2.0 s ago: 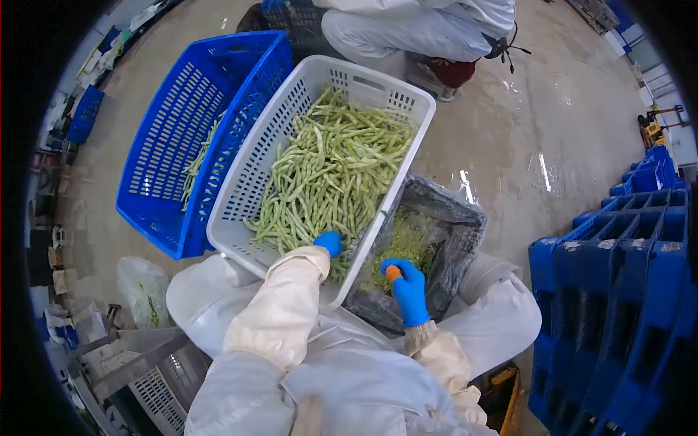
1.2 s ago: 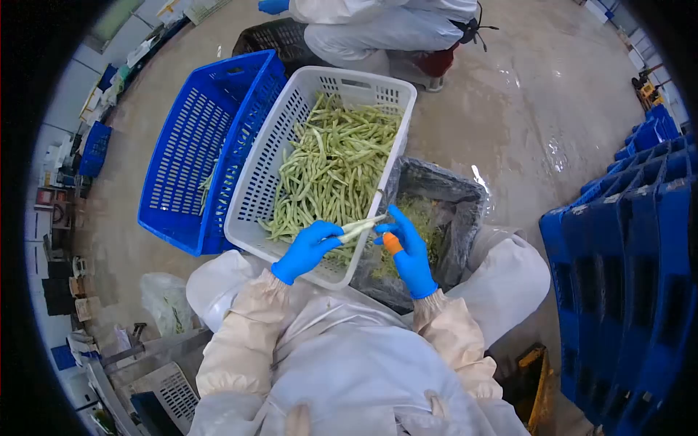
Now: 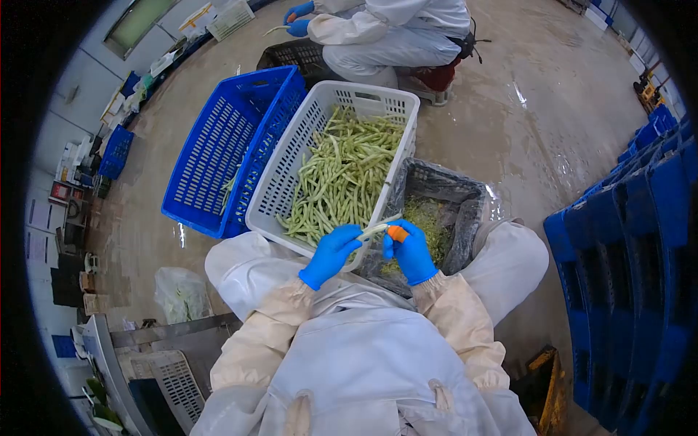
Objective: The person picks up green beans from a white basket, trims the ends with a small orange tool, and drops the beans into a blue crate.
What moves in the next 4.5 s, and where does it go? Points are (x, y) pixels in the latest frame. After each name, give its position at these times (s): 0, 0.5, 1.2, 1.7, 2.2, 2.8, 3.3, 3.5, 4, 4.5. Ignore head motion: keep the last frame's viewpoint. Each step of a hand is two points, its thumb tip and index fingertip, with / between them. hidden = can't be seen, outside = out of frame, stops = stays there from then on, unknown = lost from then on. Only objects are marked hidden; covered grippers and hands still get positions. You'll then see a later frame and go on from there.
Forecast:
small orange trimming tool: (397, 232) (473, 219) (387, 245) (398, 233) (431, 232) (397, 239) (382, 228) (379, 233) (376, 245) (430, 218)
pair of green beans: (371, 231) (319, 210) (374, 213) (354, 224) (202, 149) hidden hidden hidden hidden hidden
long green bean: hidden hidden hidden hidden hidden hidden (332, 188) (337, 196) (337, 202) (357, 227)
left hand: (359, 244)/(361, 234) (306, 202)/(319, 203) (361, 235)/(367, 214) (345, 206)/(347, 207) (190, 141)/(179, 139) (363, 255)/(363, 254) (311, 174)/(316, 174) (312, 181)/(319, 181) (323, 184)/(330, 184) (368, 216)/(374, 213)
right hand: (389, 229)/(383, 231) (465, 213)/(463, 212) (383, 241)/(383, 232) (395, 228)/(391, 227) (433, 229)/(437, 224) (397, 236)/(404, 222) (381, 223)/(381, 211) (375, 228)/(371, 219) (372, 244)/(372, 232) (423, 217)/(424, 212)

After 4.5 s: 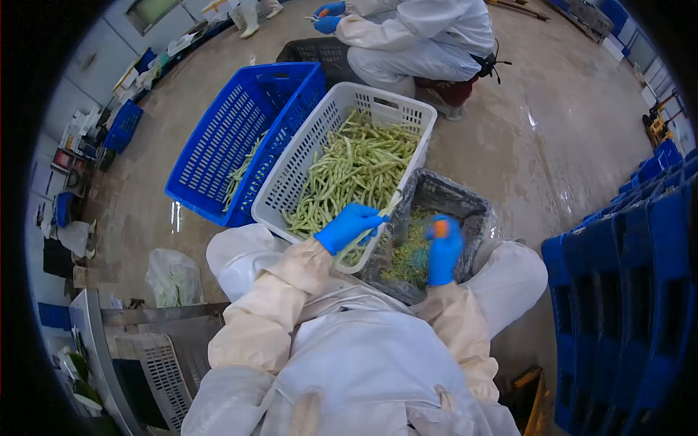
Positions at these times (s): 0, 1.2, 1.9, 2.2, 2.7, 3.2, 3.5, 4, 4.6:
small orange trimming tool: (440, 229) (396, 234) (388, 235) (393, 233) (390, 239) (422, 240) (406, 241) (393, 246) (398, 240)
long green bean: (369, 230) (361, 241) (363, 230) (366, 229) (332, 220) hidden hidden hidden hidden
left hand: (381, 221)/(386, 219) (369, 225)/(375, 214) (371, 232)/(375, 231) (371, 230)/(376, 230) (320, 191)/(332, 196) (249, 126)/(237, 117) (335, 229)/(334, 228) (340, 245)/(340, 237) (342, 189)/(342, 189)
right hand: (433, 228)/(434, 223) (392, 228)/(386, 227) (386, 229)/(379, 230) (387, 229)/(379, 228) (386, 236)/(380, 237) (423, 237)/(428, 234) (407, 238)/(414, 231) (391, 245)/(395, 239) (398, 237)/(401, 234)

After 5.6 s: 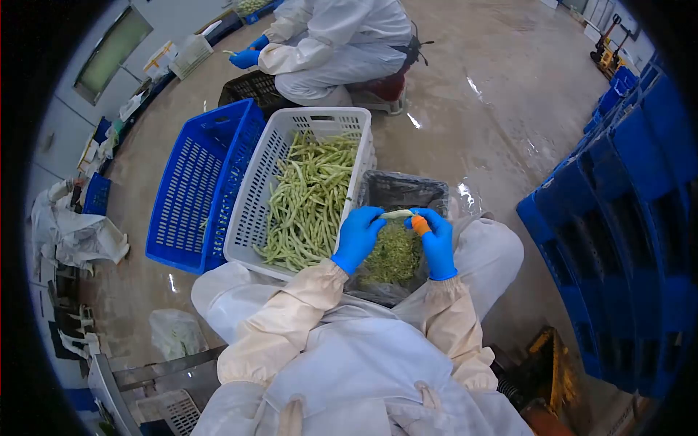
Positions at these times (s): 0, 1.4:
pale green bean: (392, 215) (372, 235)
left hand: (384, 222)/(382, 215) (358, 219)/(360, 213)

